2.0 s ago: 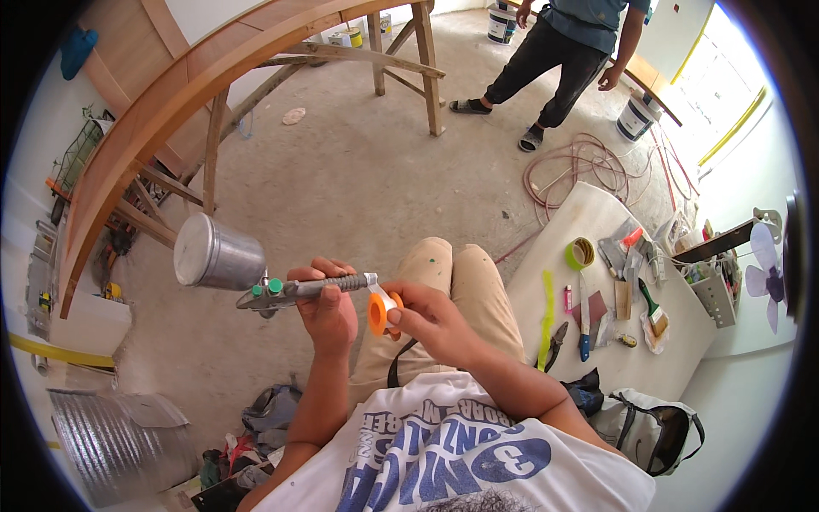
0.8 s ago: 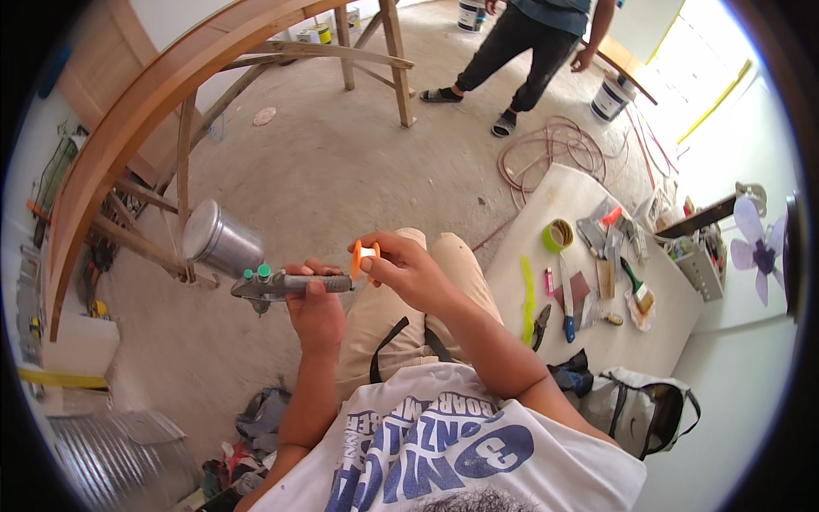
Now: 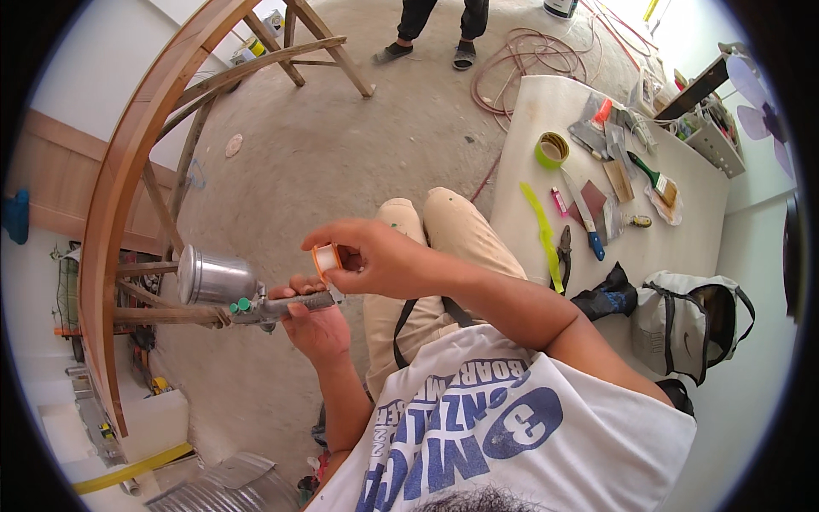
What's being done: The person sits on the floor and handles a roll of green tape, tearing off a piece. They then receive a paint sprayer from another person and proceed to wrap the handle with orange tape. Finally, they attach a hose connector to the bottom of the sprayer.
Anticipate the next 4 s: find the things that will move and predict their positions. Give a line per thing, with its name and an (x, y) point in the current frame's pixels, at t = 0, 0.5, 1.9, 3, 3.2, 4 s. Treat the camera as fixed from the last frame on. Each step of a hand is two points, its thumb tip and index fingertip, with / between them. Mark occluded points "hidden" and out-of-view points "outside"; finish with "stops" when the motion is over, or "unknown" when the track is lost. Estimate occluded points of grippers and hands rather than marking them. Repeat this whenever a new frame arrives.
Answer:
silver paint spray gun with cup: (253, 302) (248, 305) (240, 310) (245, 304) (241, 311) (220, 319)
orange spool of white thread tape: (326, 261) (333, 267) hidden (353, 317) (331, 310) (334, 327)
left hand: (291, 311)/(287, 292) (294, 314)/(289, 295) (269, 318)/(271, 301) (286, 309)/(281, 292) (281, 307)/(272, 290) (243, 309)/(240, 295)
right hand: (332, 278)/(311, 253) (333, 276)/(316, 259) (333, 296)/(317, 285) (346, 292)/(347, 299) (332, 286)/(328, 292) (319, 295)/(311, 291)

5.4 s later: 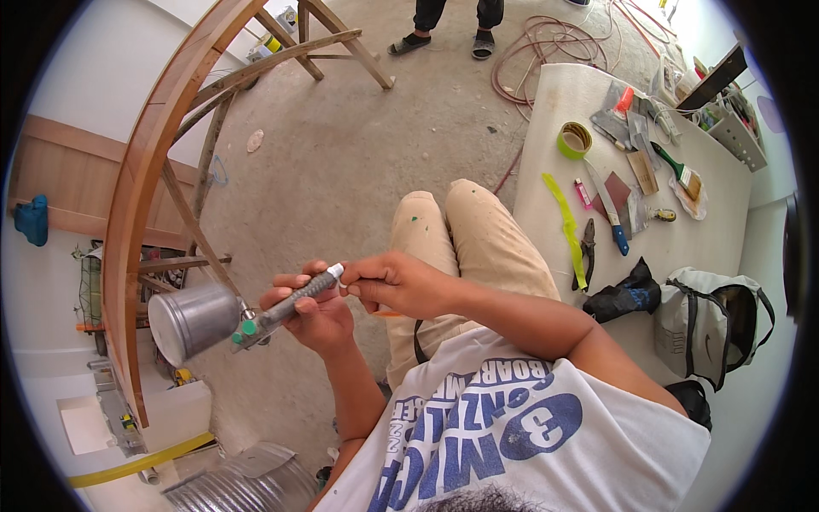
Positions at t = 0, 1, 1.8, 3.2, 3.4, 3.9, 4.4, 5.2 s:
silver paint spray gun with cup: (246, 323) (340, 290) (300, 276) (290, 283) (288, 287) (285, 280) (279, 302) (264, 327)
orange spool of white thread tape: (388, 312) hidden hidden (600, 200) stops
left hand: (307, 310)/(285, 293) (416, 290)/(392, 273) (353, 276)/(339, 264) (334, 285)/(325, 272) (329, 288)/(319, 276) (324, 285)/(316, 272) (315, 306)/(308, 292) (301, 327)/(292, 313)
right hand: (352, 292)/(344, 297) (465, 350)/(457, 351) (603, 187)/(602, 177) (463, 298)/(463, 296) (483, 226)/(480, 221) (451, 227)/(451, 222) (446, 235)/(448, 228) (443, 231)/(449, 218)

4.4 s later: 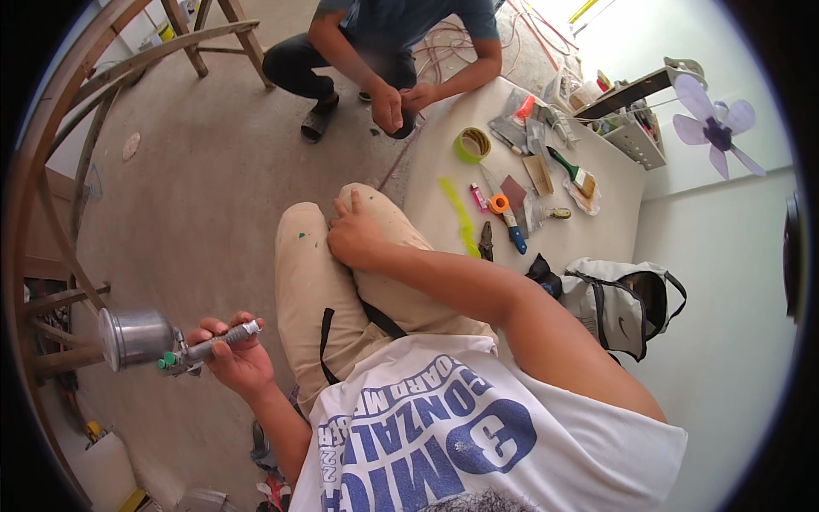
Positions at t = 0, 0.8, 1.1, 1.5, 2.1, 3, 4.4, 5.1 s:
silver paint spray gun with cup: (177, 351) (166, 382) (140, 393) (146, 398) (150, 396) (151, 400) (154, 396) (156, 406)
red air hose with metal connector: hidden (343, 237) (265, 323) (259, 375) (262, 388) (270, 376) (291, 390) (279, 362)
left hand: (217, 350)/(206, 333) (206, 376)/(192, 360) (177, 381)/(170, 366) (170, 413)/(169, 393) (168, 413)/(170, 391) (179, 412)/(181, 391) (194, 407)/(189, 382) (212, 414)/(198, 388)
right hand: (339, 247)/(340, 239) (338, 244)/(343, 228) (266, 335)/(247, 317) (263, 393)/(240, 371) (244, 399)/(236, 387) (254, 394)/(246, 375) (286, 405)/(269, 392) (265, 379)/(255, 363)

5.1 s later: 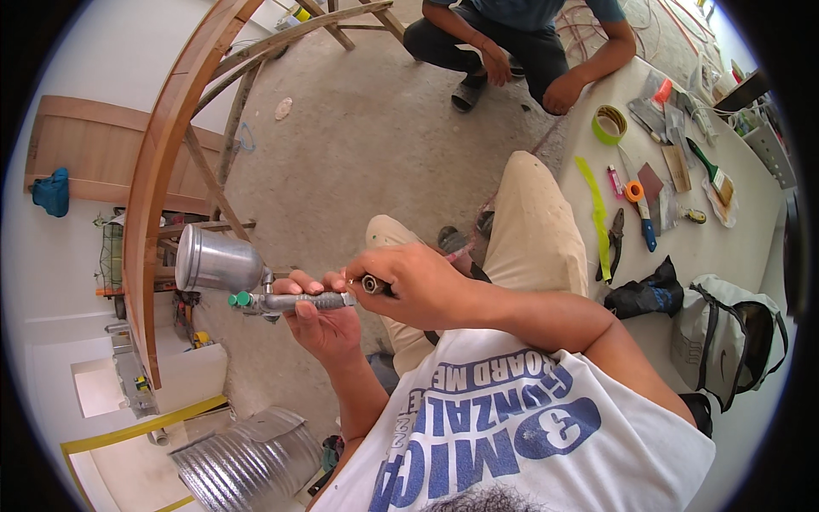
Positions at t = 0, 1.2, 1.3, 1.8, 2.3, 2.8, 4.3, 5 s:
silver paint spray gun with cup: (256, 293) (258, 283) (257, 284) (260, 278) (251, 289) (237, 302) (228, 302) (232, 294)
red air hose with metal connector: (374, 284) (356, 287) (357, 286) (368, 274) (364, 314) (379, 314) (351, 290) (370, 285)
left hand: (300, 310)/(298, 290) (276, 319)/(288, 295) (280, 317)/(290, 294) (281, 317)/(292, 294) (276, 317)/(285, 296) (264, 322)/(269, 298) (277, 313)/(273, 289) (300, 305)/(286, 282)
right hand: (356, 296)/(353, 281) (350, 307)/(331, 295) (349, 308)/(335, 299) (355, 289)/(351, 281) (343, 325)/(341, 303) (366, 331)/(365, 316) (348, 308)/(341, 286) (365, 300)/(356, 278)

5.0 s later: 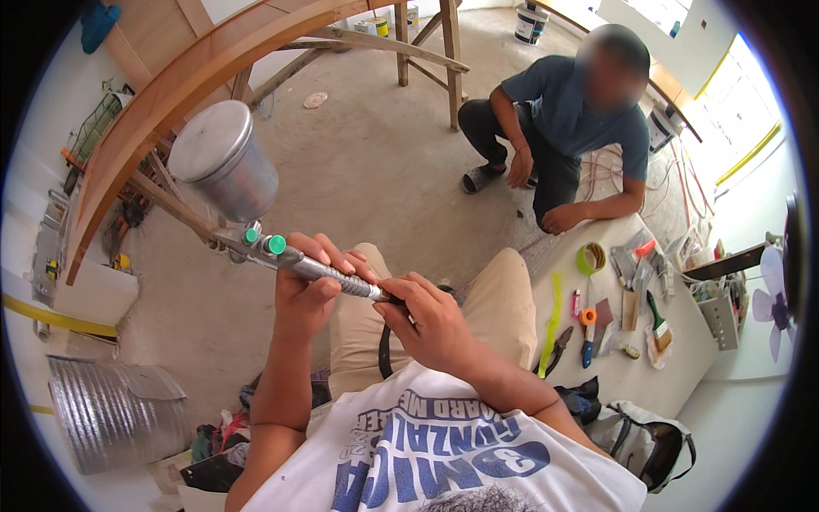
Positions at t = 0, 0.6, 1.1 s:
silver paint spray gun with cup: (262, 239) (282, 207) (313, 189)
red air hose with metal connector: (390, 298) (415, 293) (427, 296)
left hand: (335, 286)/(322, 258) (353, 272)/(341, 240) (370, 266)/(365, 233)
right hand: (378, 310)/(382, 287) (388, 296)/(404, 275) (404, 299)/(414, 282)

